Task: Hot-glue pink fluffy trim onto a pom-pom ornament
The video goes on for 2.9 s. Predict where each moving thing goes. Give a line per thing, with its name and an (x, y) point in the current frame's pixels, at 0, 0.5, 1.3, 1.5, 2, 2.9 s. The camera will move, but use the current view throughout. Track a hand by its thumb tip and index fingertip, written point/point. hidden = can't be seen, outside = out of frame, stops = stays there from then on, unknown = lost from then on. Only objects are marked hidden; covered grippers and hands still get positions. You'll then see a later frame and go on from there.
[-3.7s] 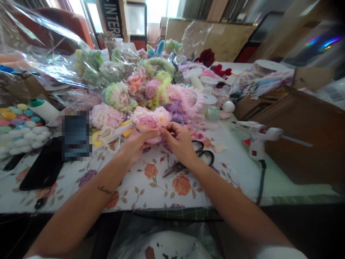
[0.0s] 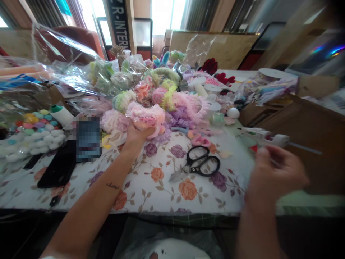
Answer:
pink fluffy pom-pom ornament: (147, 119) (152, 121) (160, 125) stops
white hot glue gun: (264, 140) (266, 141) (200, 156) stops
right hand: (257, 147)/(261, 145) (252, 153)/(262, 158) (184, 165)/(178, 168) (183, 165)/(178, 173) (181, 165)/(179, 176) (182, 166)/(181, 178)

